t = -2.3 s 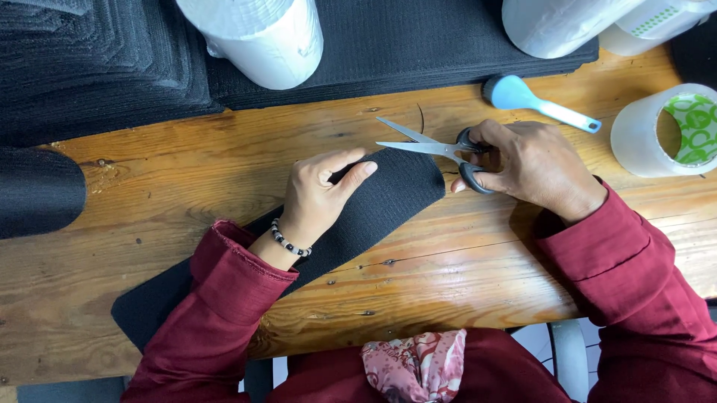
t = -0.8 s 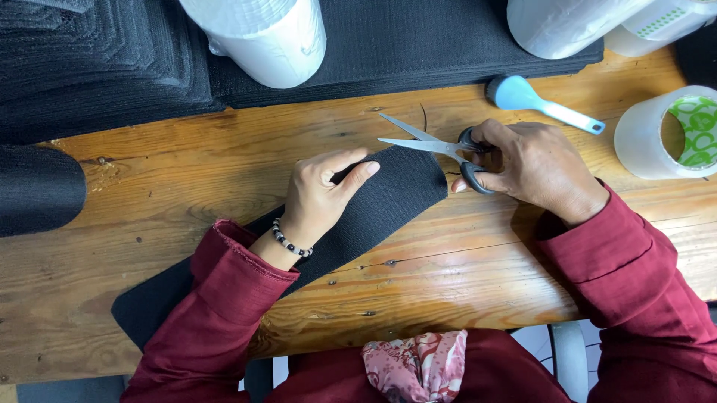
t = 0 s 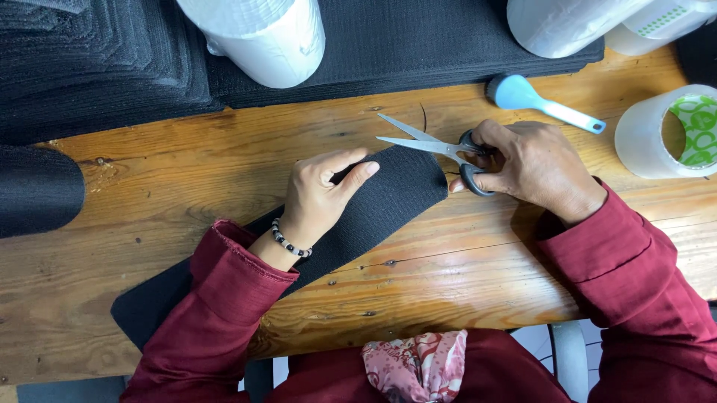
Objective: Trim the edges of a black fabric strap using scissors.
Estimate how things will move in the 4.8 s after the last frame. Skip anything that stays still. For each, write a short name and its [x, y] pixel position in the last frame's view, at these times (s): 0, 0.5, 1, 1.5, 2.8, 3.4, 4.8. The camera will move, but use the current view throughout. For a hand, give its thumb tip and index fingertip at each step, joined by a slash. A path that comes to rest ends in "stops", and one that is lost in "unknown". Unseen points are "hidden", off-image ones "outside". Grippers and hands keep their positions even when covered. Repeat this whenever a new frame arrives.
scissors with dark handles: [448, 149] [448, 148] [446, 147] [468, 138] [451, 152] stops
right hand: [457, 184]/[484, 149] [462, 178]/[486, 149] [464, 172]/[489, 152] [477, 176]/[499, 143] [461, 190]/[482, 153] [460, 191]/[483, 155] [464, 183]/[479, 148]

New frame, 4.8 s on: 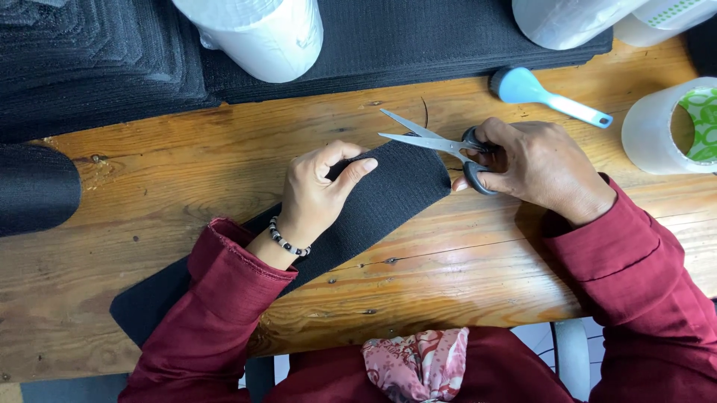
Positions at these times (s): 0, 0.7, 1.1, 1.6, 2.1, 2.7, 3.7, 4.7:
right hand: [466, 179]/[481, 144] [463, 183]/[482, 146] [473, 175]/[486, 143] [462, 181]/[493, 146] [469, 173]/[488, 143] [460, 177]/[495, 149] stops

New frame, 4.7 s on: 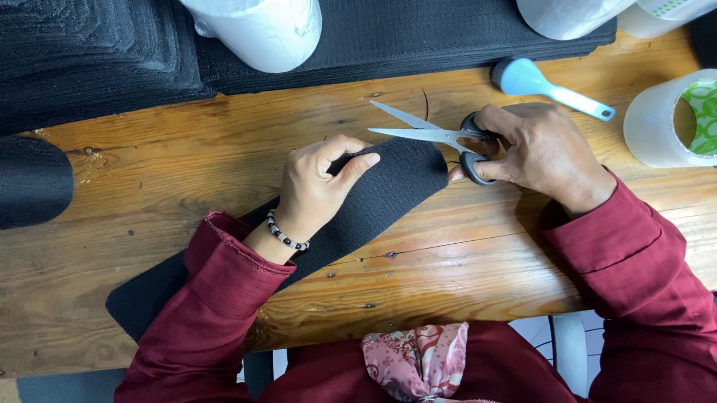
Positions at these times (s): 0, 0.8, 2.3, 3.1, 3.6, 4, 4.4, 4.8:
black fabric strap: [332, 233] [331, 232] [324, 219] [316, 206] [329, 226] stops
scissors with dark handles: [448, 137] [446, 135] [485, 119] [461, 134] [461, 130] [462, 135] [454, 135] [452, 136]
left hand: [372, 157]/[363, 156] [374, 157]/[367, 157] [346, 138]/[337, 147] [324, 120]/[326, 130] [359, 139]/[347, 149] [359, 144]/[350, 146] [361, 140]/[354, 141] [363, 138]/[353, 144]
right hand: [458, 168]/[494, 142] [453, 169]/[498, 143] [474, 166]/[487, 139] [446, 173]/[462, 165] [442, 175]/[455, 171] [440, 171]/[449, 171] stops

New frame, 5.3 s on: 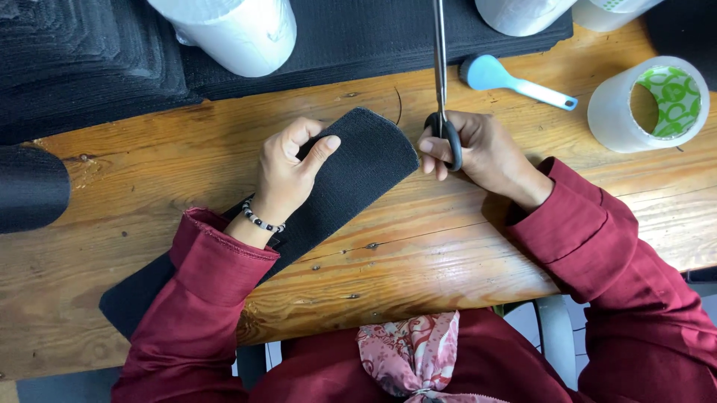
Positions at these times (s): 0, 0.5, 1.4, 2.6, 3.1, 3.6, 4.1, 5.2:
black fabric strap: [305, 222] [305, 223] [279, 201] [291, 203] stops
scissors with dark handles: [441, 107] [443, 108] [403, 151] [394, 152] [393, 152] [395, 149] [389, 154] [386, 151]
left hand: [335, 133]/[328, 141] [335, 132]/[327, 142] [270, 102]/[271, 110] [281, 114]/[278, 117] stops
right hand: [420, 147]/[420, 149] [420, 148]/[420, 147] [394, 186]/[403, 170] [389, 189]/[400, 173] [387, 189]/[402, 172] [384, 185]/[395, 170] [378, 193]/[389, 174] [374, 188]/[384, 172]

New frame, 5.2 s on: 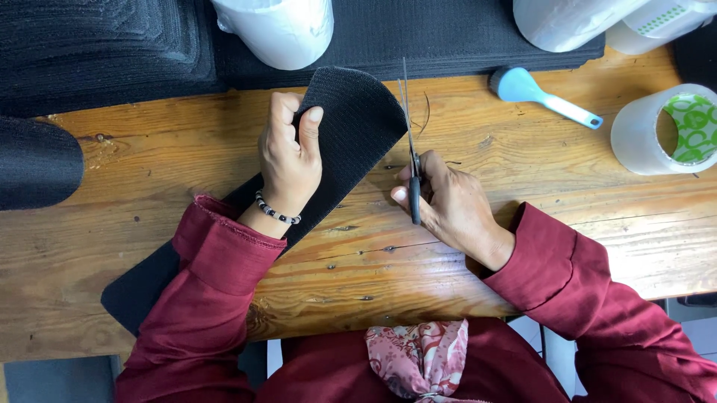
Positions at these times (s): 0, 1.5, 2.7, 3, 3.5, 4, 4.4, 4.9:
right hand: [398, 191]/[407, 176] [399, 191]/[417, 182] [401, 192]/[419, 180] [399, 192]/[417, 178] [398, 193]/[419, 175] [401, 192]/[422, 178] [402, 192]/[423, 180] [404, 192]/[428, 178]

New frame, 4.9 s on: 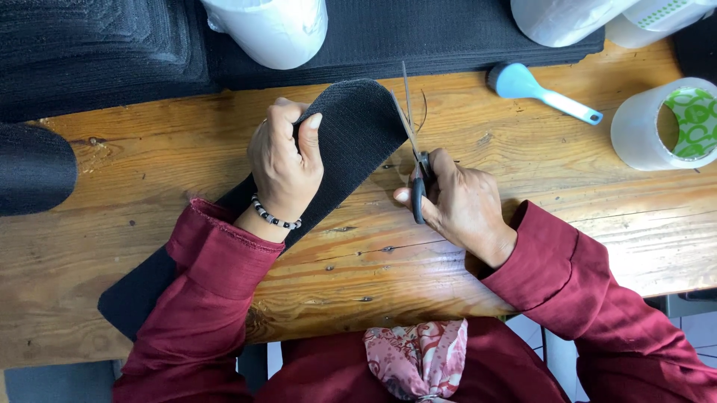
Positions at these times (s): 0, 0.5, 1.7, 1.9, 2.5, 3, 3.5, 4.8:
scissors with dark handles: [417, 156] [417, 155] [434, 147] [428, 150] [416, 154] stops

